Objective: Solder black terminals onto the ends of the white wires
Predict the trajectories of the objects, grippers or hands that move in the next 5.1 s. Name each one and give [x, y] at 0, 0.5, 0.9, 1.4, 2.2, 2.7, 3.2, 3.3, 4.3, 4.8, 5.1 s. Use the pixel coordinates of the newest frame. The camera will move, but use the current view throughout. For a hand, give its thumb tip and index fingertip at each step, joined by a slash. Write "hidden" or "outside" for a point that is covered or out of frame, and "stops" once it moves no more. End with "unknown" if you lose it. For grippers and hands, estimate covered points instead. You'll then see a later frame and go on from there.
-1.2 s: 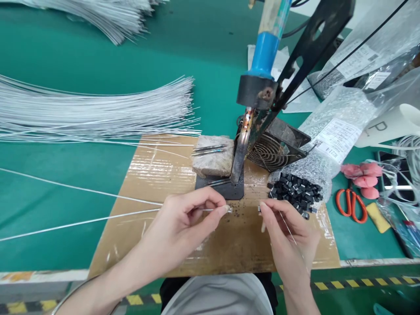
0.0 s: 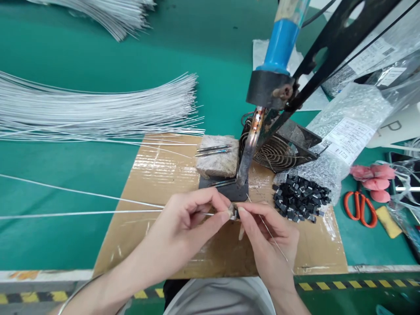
left hand: [232, 210]/[229, 227] [229, 208]/[228, 223] [229, 206]/[227, 221] [232, 207]/[230, 224] [230, 208]/[230, 226] [232, 210]/[233, 224] [232, 212]/[233, 225] [232, 212]/[230, 228] [228, 208]/[226, 219] stops

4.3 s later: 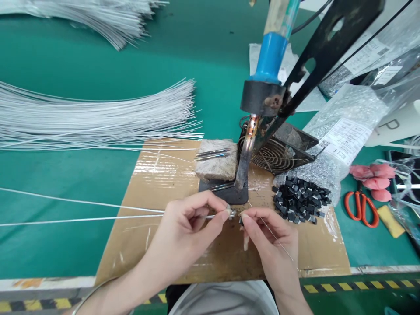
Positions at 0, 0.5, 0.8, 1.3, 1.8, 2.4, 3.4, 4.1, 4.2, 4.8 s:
small black terminal: [241, 220] [239, 219] [237, 219] [238, 217] [235, 216] [236, 217] [234, 218] [235, 217] [235, 216] [234, 205]
left hand: [227, 212]/[226, 223] [230, 211]/[230, 222] [229, 209]/[229, 222] [232, 212]/[229, 224] [228, 213]/[229, 230] [230, 216]/[229, 229] [228, 218]/[229, 229] [227, 214]/[229, 228] [228, 212]/[229, 227] [226, 202]/[226, 213]
right hand: [243, 215]/[241, 218] [241, 215]/[234, 211] [240, 215]/[232, 209] [240, 213]/[236, 212] [240, 213]/[234, 207] [240, 214]/[235, 208] [238, 215]/[232, 210] [238, 214]/[232, 209] [242, 211]/[233, 208] [258, 210]/[255, 227]

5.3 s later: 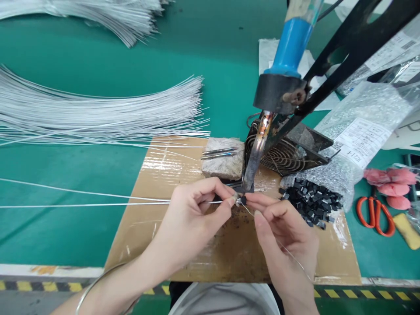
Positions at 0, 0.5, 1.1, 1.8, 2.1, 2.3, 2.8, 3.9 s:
pair of white wires: [123, 200] [121, 198] [117, 197] [113, 199] [110, 199] [109, 199] [106, 199] [103, 201]

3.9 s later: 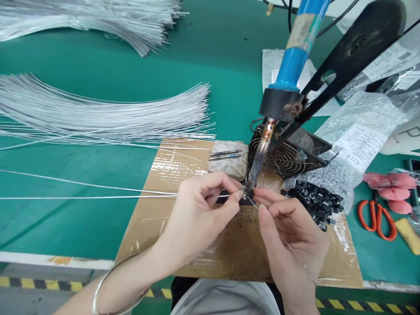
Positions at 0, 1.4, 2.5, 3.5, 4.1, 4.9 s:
thin silver solder wire: [285, 241] [279, 244] stops

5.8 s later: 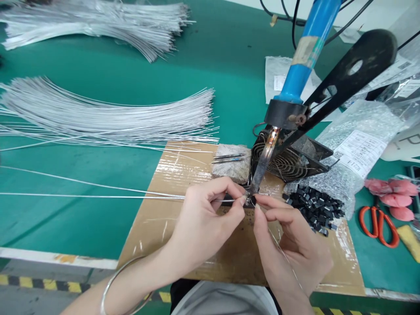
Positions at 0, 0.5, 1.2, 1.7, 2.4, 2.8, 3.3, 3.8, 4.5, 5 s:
pair of white wires: [131, 193] [130, 193] [126, 194] [126, 193] [127, 193] [115, 200] [93, 204] [86, 204] stops
small black terminal: [251, 201] [250, 201] [250, 201] [250, 202] [250, 202] [244, 215] [236, 234] stops
thin silver solder wire: [279, 247] [279, 247] [280, 248] [280, 247] [280, 247] [328, 245] [327, 235] [331, 241] [330, 243] [286, 266]
pair of white wires: hidden hidden hidden hidden hidden hidden hidden [121, 148] [95, 159] [106, 180]
left hand: [244, 199]/[247, 208] [244, 199]/[245, 208] [244, 199]/[245, 209] [243, 199]/[246, 209] [243, 198]/[245, 206] [227, 216]/[235, 225] [222, 237]/[230, 227] [174, 161]/[180, 161] [170, 158]/[170, 164] [184, 199]/[189, 209]
right hand: [257, 210]/[259, 221] [257, 209]/[258, 220] [257, 209]/[258, 220] [257, 209]/[258, 219] [257, 210]/[258, 220] [311, 208]/[301, 211] [339, 225]/[312, 221] [375, 249]/[315, 230] [343, 232]/[314, 233] [285, 238]/[270, 238]

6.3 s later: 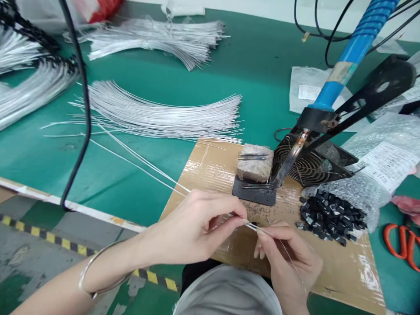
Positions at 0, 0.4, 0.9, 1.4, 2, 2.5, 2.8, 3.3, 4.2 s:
thin silver solder wire: [290, 260] [292, 262] [305, 256] [293, 253] [292, 250] [292, 247] [291, 249] stops
pair of white wires: [167, 178] [169, 182] [157, 180] [170, 173] [171, 179] [173, 185] [173, 185] [167, 183] [167, 183]
left hand: [239, 218]/[240, 231] [243, 222]/[237, 235] [243, 212]/[243, 222] [248, 220]/[238, 232] [256, 225]/[263, 227] [260, 222]/[262, 234] [259, 216]/[263, 229] [257, 218]/[265, 218] [260, 222]/[264, 234]
right hand: [257, 231]/[257, 237] [258, 232]/[260, 245] [283, 220]/[267, 230] [265, 225]/[264, 245] [269, 225]/[267, 244] [270, 224]/[268, 240] [269, 226]/[267, 241] [269, 222]/[266, 239] [272, 224]/[268, 239]

